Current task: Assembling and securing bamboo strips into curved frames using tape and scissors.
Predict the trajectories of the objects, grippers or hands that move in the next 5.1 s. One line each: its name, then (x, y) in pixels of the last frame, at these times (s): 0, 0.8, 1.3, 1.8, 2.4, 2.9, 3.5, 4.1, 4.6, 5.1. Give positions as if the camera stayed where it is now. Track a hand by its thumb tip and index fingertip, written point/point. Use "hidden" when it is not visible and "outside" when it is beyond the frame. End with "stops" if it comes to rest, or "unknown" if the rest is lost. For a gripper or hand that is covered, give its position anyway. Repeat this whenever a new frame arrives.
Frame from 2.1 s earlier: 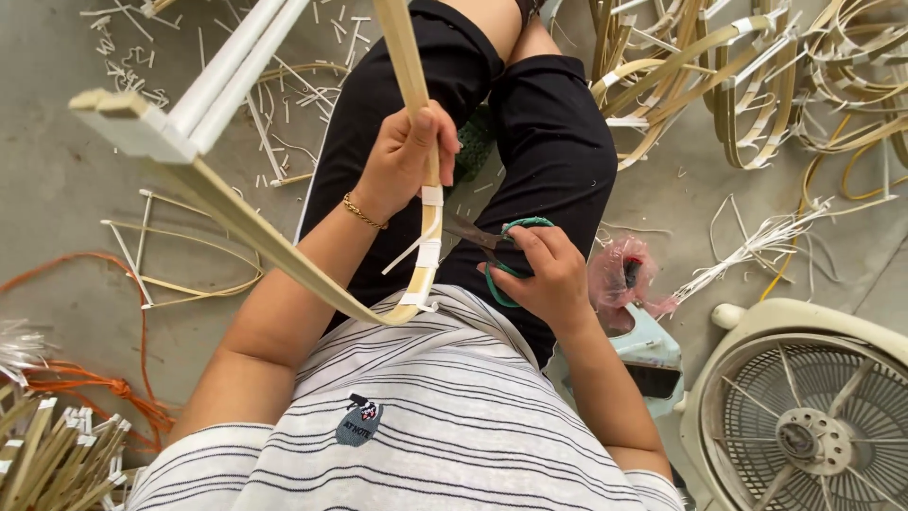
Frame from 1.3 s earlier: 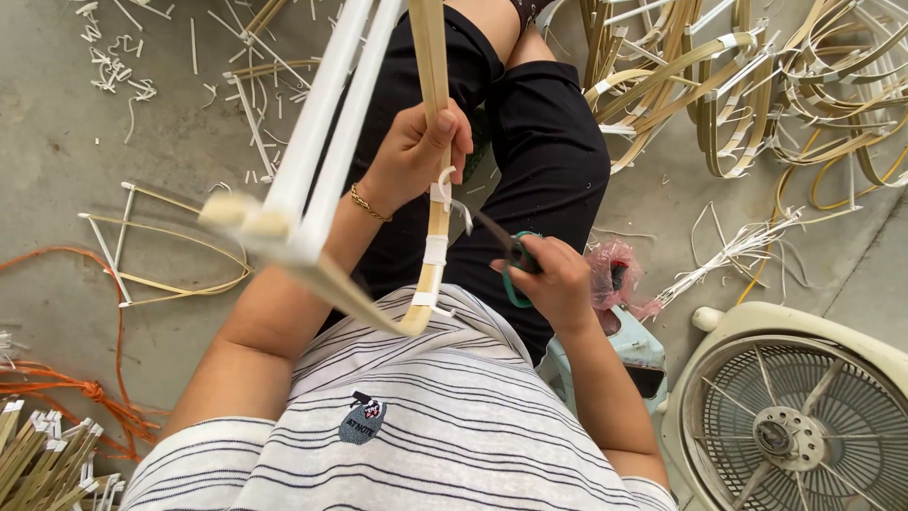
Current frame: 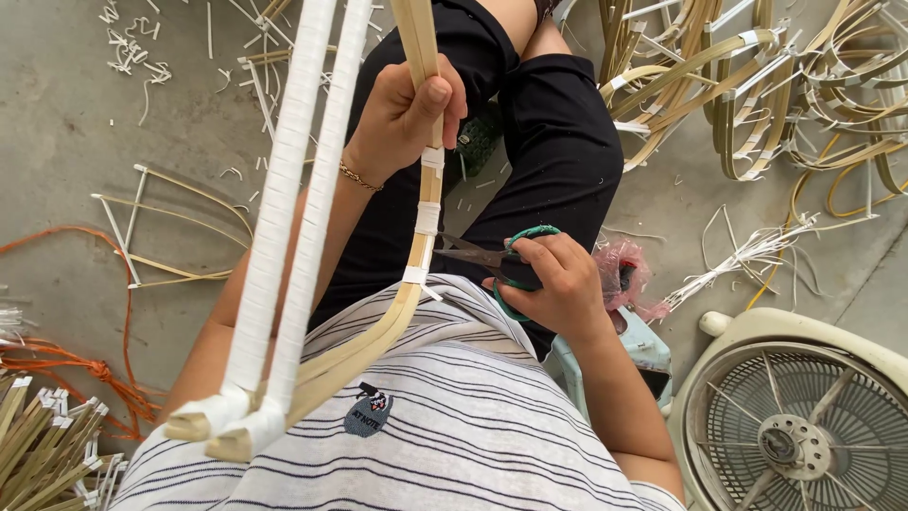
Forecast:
U-shaped bamboo frame with white crossbars: (348, 220) (365, 190) (368, 145) outside outside outside outside outside outside (561, 1)
green-handled scissors: (499, 260) (504, 281) (490, 288) (619, 246) (588, 246) (595, 239) (594, 231) hidden hidden hidden
left hand: (440, 85)/(453, 115) (413, 59)/(433, 91) (418, 51)/(436, 83) (418, 17)/(431, 53) (409, 3)/(421, 34) outside (541, 9)/(556, 12) (524, 42)/(536, 45) (500, 47)/(514, 50) (508, 50)/(519, 55)
right hand: (490, 279)/(515, 244) (491, 307)/(511, 260) (473, 302)/(494, 276) (589, 247)/(612, 240) (560, 240)/(570, 236) (576, 221)/(570, 221) (579, 218)/(568, 221) (572, 213)/(569, 210) (590, 201)/(606, 197) (630, 217)/(660, 176)

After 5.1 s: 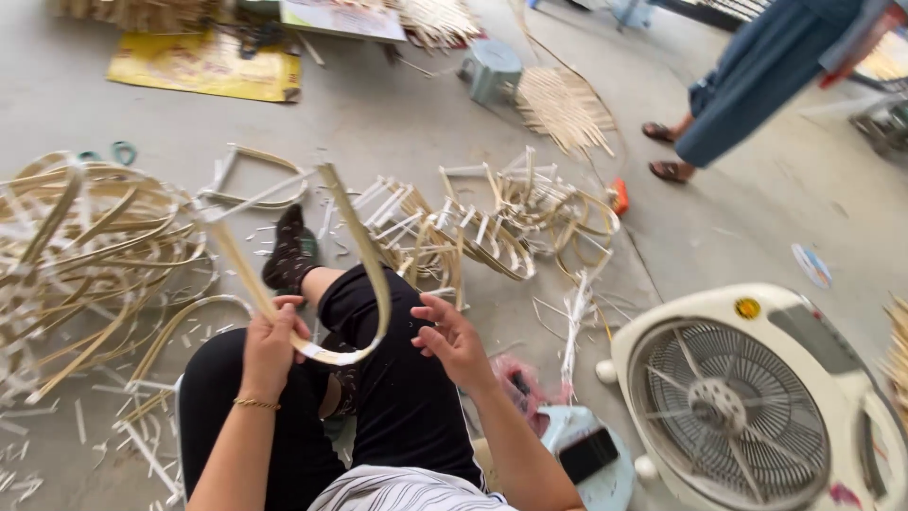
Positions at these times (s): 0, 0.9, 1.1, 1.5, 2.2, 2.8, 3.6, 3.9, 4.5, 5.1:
U-shaped bamboo frame with white crossbars: (298, 263) (379, 295) (374, 306) (370, 300) (368, 300) (361, 315) (362, 301) (318, 297) (308, 305) (310, 290)
left hand: (285, 302)/(297, 299) (330, 350)/(333, 347) (334, 353)/(338, 362) (345, 346)/(347, 345) (333, 338)/(341, 335) (324, 354)/(335, 353) (344, 362)/(352, 354) (331, 368)/(335, 355) (319, 374)/(326, 364) (315, 366)/(322, 360)
right hand: (427, 328)/(427, 295) (402, 338)/(403, 314) (395, 342)/(395, 318) (380, 345)/(379, 321) (368, 363)/(369, 329) (379, 353)/(373, 322) (362, 387)/(358, 338) (472, 348)/(472, 333) (442, 434)/(445, 432) (452, 439)/(454, 440)

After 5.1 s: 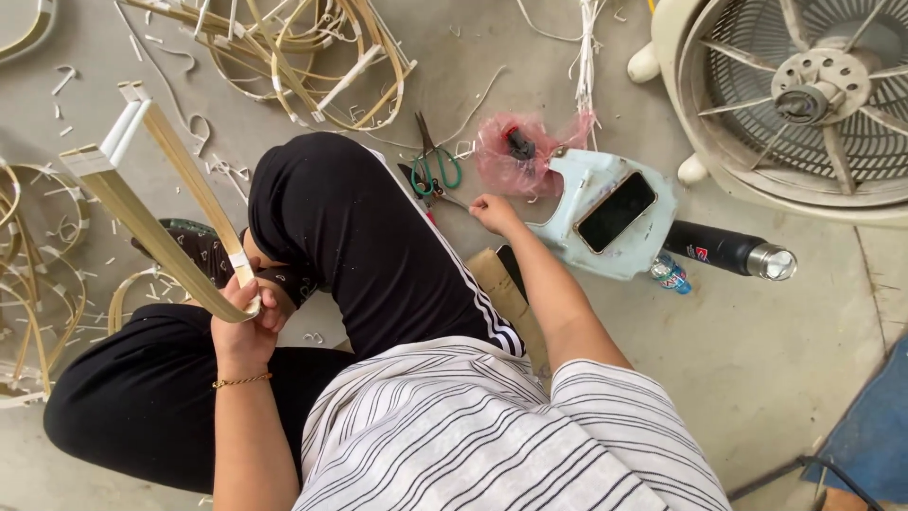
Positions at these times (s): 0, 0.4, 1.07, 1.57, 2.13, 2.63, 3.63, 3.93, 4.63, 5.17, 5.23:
U-shaped bamboo frame with white crossbars: (167, 206) (240, 210) (289, 232) (290, 232) (262, 234) (256, 232) (163, 299) (178, 358) (200, 313) (203, 292) (188, 316)
black and red sanding block: (519, 143) (519, 143) (519, 143) (519, 143) (519, 143) (519, 143) (519, 143) (519, 143) (519, 143) (519, 143) (521, 164)
left hand: (253, 282)/(259, 262) (287, 284)/(286, 280) (308, 296)/(317, 284) (310, 304)/(317, 289) (306, 293)/(313, 280) (306, 296)/(310, 284) (284, 341)/(297, 314) (295, 367)/(301, 330) (293, 353)/(298, 320) (298, 346)/(304, 318) (287, 359)/(293, 329)
right hand: (470, 208)/(474, 205) (445, 182)/(454, 167) (451, 177)/(467, 159) (447, 180)/(474, 161) unknown

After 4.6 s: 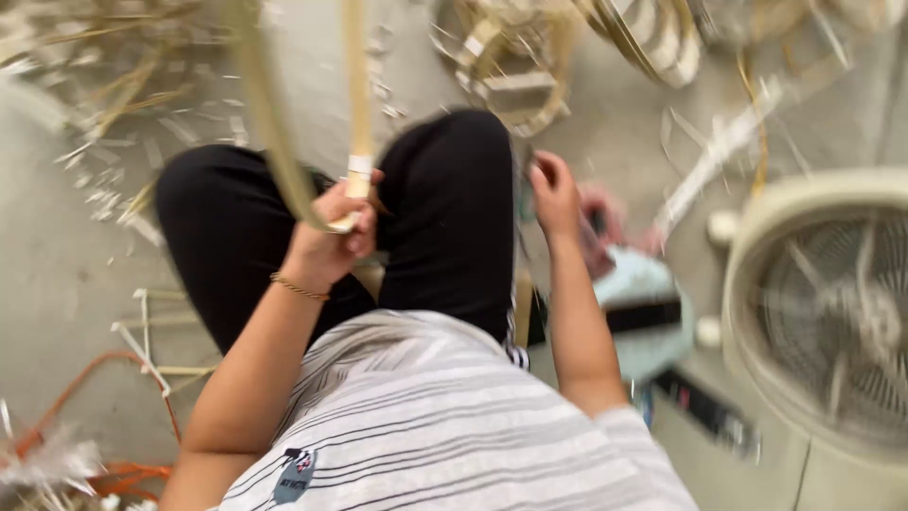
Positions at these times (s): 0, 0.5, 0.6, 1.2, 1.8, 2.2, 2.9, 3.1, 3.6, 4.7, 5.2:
U-shaped bamboo frame with white crossbars: (305, 99) (300, 86) (270, 97) (285, 119) (361, 129) (360, 126) (345, 132) (353, 118) (324, 118) (340, 182) (297, 111)
black and red sanding block: (596, 220) (596, 220) (612, 191) (653, 139) (306, 75) (315, 79) (327, 142) (311, 154) (311, 152) (335, 187) (321, 223)
left hand: (358, 198)/(375, 174) (346, 200)/(362, 181) (329, 204)/(345, 184) (315, 202)/(327, 179) (333, 217)/(343, 181) (341, 212)/(350, 181) (338, 211)/(345, 188) (336, 202)/(350, 199) (336, 204)/(345, 182) (341, 198)/(350, 177) (301, 167)/(291, 160)
right hand: (532, 168)/(535, 156) (621, 192)/(635, 192) (609, 192)/(625, 191) (700, 119)/(705, 107) (344, 71)/(381, 34) (356, 96)/(366, 73) (346, 128)/(357, 97) (350, 154)/(352, 149) (325, 151)/(328, 141) (339, 171)/(344, 161) (329, 217)/(329, 176)

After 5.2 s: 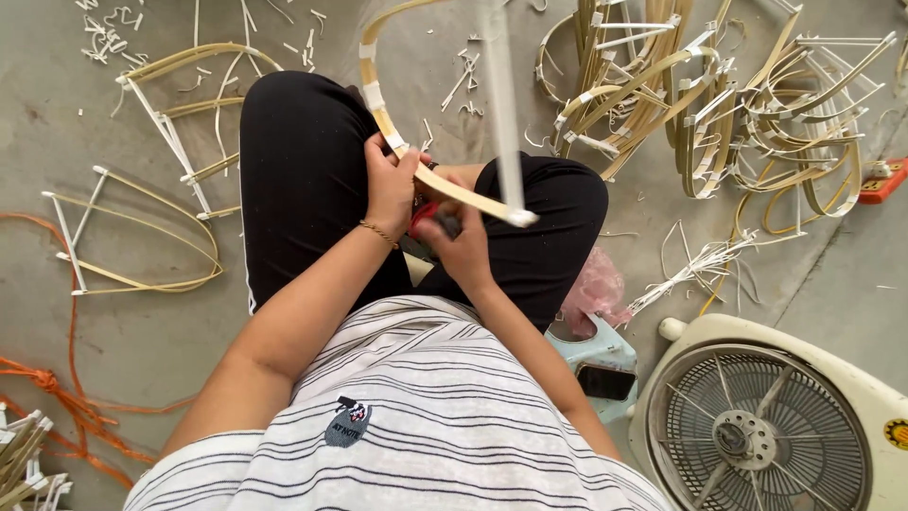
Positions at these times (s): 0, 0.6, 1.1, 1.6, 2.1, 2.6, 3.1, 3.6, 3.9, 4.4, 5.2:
U-shaped bamboo frame with white crossbars: (443, 106) (506, 172) (503, 159) (499, 164) (484, 149) hidden hidden hidden hidden hidden hidden
black and red sanding block: (433, 221) (521, 202) (471, 164) (516, 138) (510, 165) (622, 273) (596, 268) stops
U-shaped bamboo frame with loose tape ends: hidden hidden (645, 104) (645, 104) (645, 104) (645, 104) (645, 104) (638, 85) (505, 151) (536, 155) (481, 190)
left hand: (416, 154)/(402, 139) (424, 217)/(454, 198) (437, 220)/(456, 190) (429, 234)/(450, 215) (433, 234)/(445, 223) outside (306, 130)/(295, 90) (318, 147)/(296, 119) (390, 125)/(408, 125) (425, 133)/(430, 128) (400, 144)/(403, 122)
right hand: (432, 217)/(449, 181) (511, 169)/(501, 153) (471, 147)/(488, 130) (491, 142)/(494, 137) (495, 151)/(521, 124) (608, 263)/(622, 265) (617, 263)/(630, 266) (593, 94)/(608, 85) (502, 235)/(486, 222) (580, 209)/(595, 166) (558, 233)/(527, 225)

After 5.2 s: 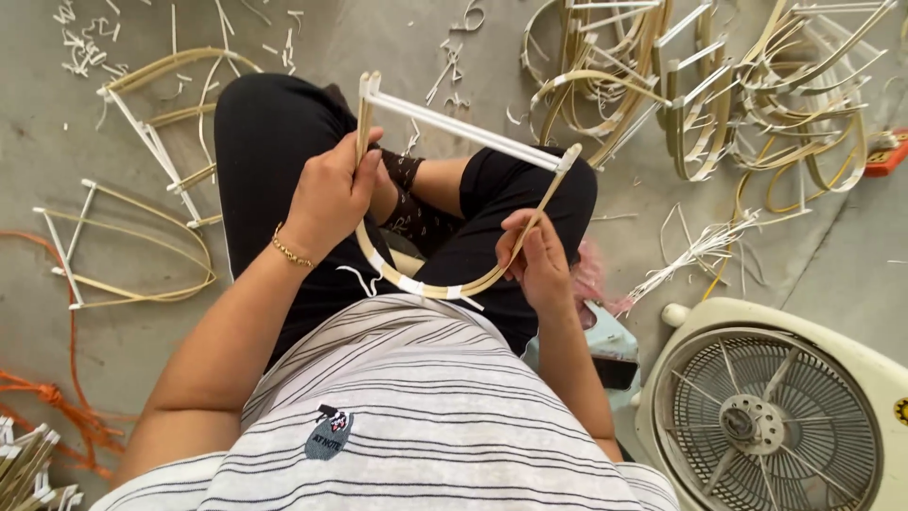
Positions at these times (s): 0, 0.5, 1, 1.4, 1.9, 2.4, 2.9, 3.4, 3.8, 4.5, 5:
black and red sanding block: (590, 262) (590, 262) (590, 262) (590, 262) (551, 272) (459, 189) (462, 164) (503, 202) (481, 208) (488, 195) (567, 192)
U-shaped bamboo frame with loose tape ends: (454, 192) (460, 181) (494, 163) (411, 101) (459, 140) (504, 176) (482, 161) (491, 118) (495, 167) (495, 178) (496, 171)
left hand: (376, 152)/(377, 130) (389, 165)/(389, 136) (405, 188)/(414, 170) (391, 169)/(409, 154) (431, 212)/(445, 191) (436, 233)/(449, 213) (434, 227)/(449, 206) (396, 148)/(375, 101) (440, 224)/(461, 215) (433, 244)/(449, 229) (429, 218)/(443, 212)
right hand: (541, 230)/(510, 224) (508, 265)/(512, 223) (512, 269)/(528, 213) (638, 263)/(634, 261) (540, 269)/(551, 273) (460, 186)/(491, 146) (450, 176)/(468, 143) (486, 219)/(484, 186) (483, 200)/(473, 188) (479, 173)/(529, 135) (557, 198)/(558, 186)

